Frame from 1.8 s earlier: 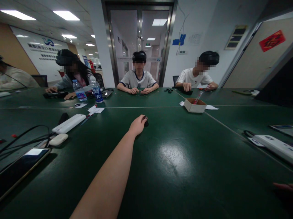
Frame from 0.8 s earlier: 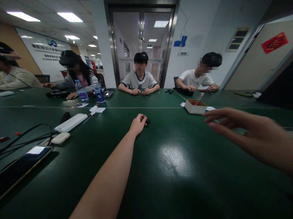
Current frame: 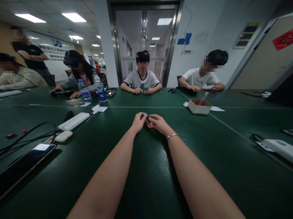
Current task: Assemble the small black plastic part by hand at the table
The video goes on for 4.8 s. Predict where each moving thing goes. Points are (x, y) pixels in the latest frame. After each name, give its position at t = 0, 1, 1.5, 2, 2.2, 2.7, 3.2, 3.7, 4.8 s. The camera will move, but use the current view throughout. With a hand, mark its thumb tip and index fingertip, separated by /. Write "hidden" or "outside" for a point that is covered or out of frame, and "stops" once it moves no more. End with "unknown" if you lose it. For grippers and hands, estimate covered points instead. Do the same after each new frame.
left hand: (146, 116)/(147, 115) (148, 116)/(148, 121) (147, 116)/(147, 119) (145, 117)/(147, 115) (146, 117)/(145, 115) (147, 119)/(145, 118) (147, 118)/(145, 119) stops

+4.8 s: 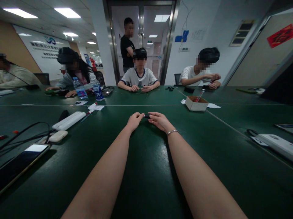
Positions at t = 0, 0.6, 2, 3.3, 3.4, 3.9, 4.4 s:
left hand: (144, 114)/(142, 119) (142, 114)/(143, 114) (143, 115)/(145, 114) stops

